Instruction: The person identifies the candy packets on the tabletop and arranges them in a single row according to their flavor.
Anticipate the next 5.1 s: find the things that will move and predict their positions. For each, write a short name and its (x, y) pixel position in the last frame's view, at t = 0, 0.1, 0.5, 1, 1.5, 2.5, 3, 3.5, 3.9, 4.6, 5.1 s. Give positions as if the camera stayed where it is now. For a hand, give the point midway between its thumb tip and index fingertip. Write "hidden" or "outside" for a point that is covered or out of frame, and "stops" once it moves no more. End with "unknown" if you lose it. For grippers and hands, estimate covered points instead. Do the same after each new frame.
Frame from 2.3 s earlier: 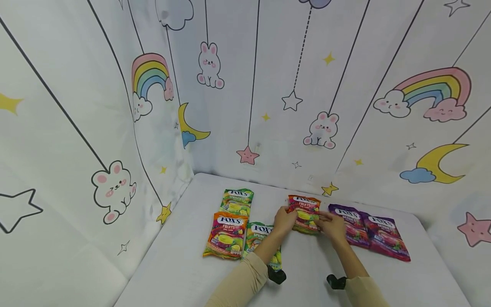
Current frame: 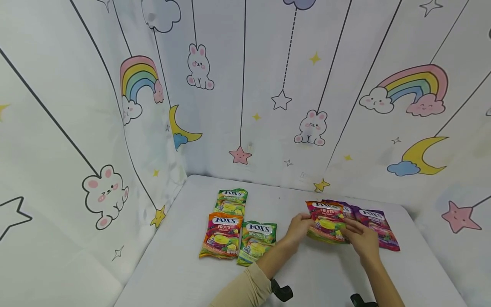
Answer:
orange Fox's candy packet: (326, 222) (328, 223) (335, 231) (344, 241) (350, 249) (353, 259) stops
left hand: (317, 221) (318, 222) (325, 230) (334, 242) (340, 250) (343, 259) (345, 259) (346, 260) (345, 262) (339, 258) (329, 245)
right hand: (345, 226) (347, 227) (355, 235) (365, 247) (371, 254) (372, 265) (372, 265) (374, 264) (374, 262) (374, 258) (368, 245)

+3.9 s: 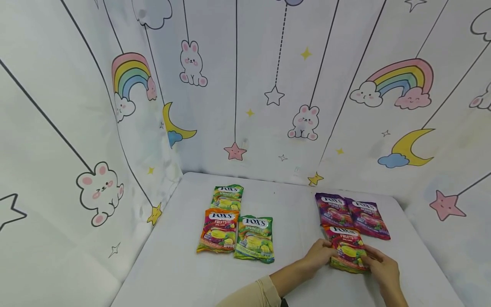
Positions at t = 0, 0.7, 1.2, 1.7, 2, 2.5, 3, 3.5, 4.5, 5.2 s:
left hand: (338, 252) (332, 248) (323, 236) (312, 222) (297, 215) (271, 212) (235, 213) (212, 220) (208, 226) (208, 224)
right hand: (366, 252) (366, 248) (360, 235) (332, 215) (307, 211) (275, 213) (254, 220) (240, 228) (233, 233) (233, 231)

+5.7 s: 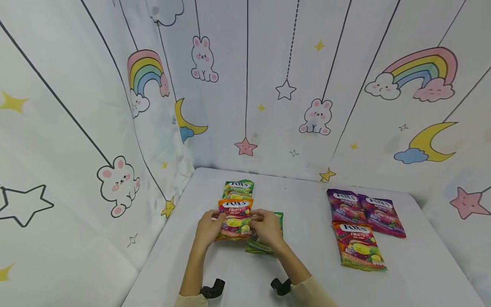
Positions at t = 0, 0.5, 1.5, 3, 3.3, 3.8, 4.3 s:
orange Fox's candy packet: (234, 219) (250, 213) (287, 214) (353, 232) (363, 235) (386, 243) (396, 247)
left hand: (223, 214) (239, 210) (274, 214) (341, 234) (353, 237) (374, 244) (386, 251)
right hand: (251, 219) (269, 211) (306, 210) (378, 232) (392, 236) (415, 244) (427, 250)

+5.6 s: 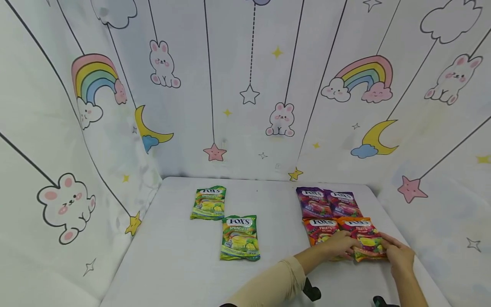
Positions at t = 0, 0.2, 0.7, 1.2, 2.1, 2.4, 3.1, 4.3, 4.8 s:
left hand: (360, 242) (361, 243) (359, 242) (355, 240) (320, 201) (296, 200) (239, 225) (229, 234) (233, 231)
right hand: (386, 237) (387, 239) (384, 240) (380, 239) (335, 213) (304, 214) (262, 232) (256, 241) (260, 237)

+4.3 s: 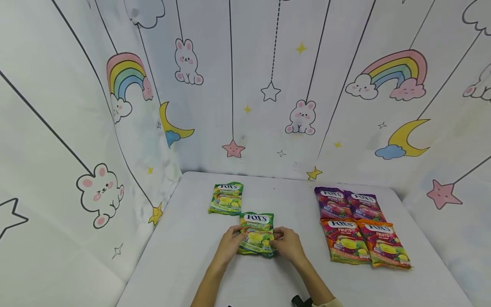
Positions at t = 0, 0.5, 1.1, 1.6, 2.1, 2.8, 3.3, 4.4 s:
green Fox's candy packet: (256, 234) (260, 231) (274, 219) (286, 210) (291, 206) (298, 202) stops
left hand: (245, 230) (250, 227) (264, 216) (275, 207) (283, 203) (290, 200) (292, 199) (295, 198)
right hand: (273, 239) (276, 235) (289, 223) (301, 213) (307, 209) (314, 204) (317, 204) (319, 202)

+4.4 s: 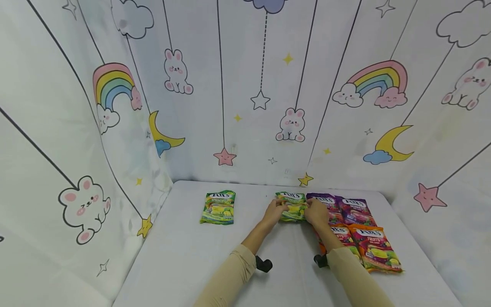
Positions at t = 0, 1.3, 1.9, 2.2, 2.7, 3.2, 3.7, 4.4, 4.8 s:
green Fox's candy packet: (218, 207) (218, 207) (218, 207) (218, 207) (220, 208) (219, 207) (219, 207) (220, 204) (227, 199)
left hand: (287, 204) (271, 204) (239, 197) (219, 196) (206, 202) (207, 203) (208, 203) (210, 200) (217, 196)
right hand: (311, 207) (296, 202) (267, 199) (251, 202) (237, 207) (234, 209) (233, 208) (235, 204) (242, 201)

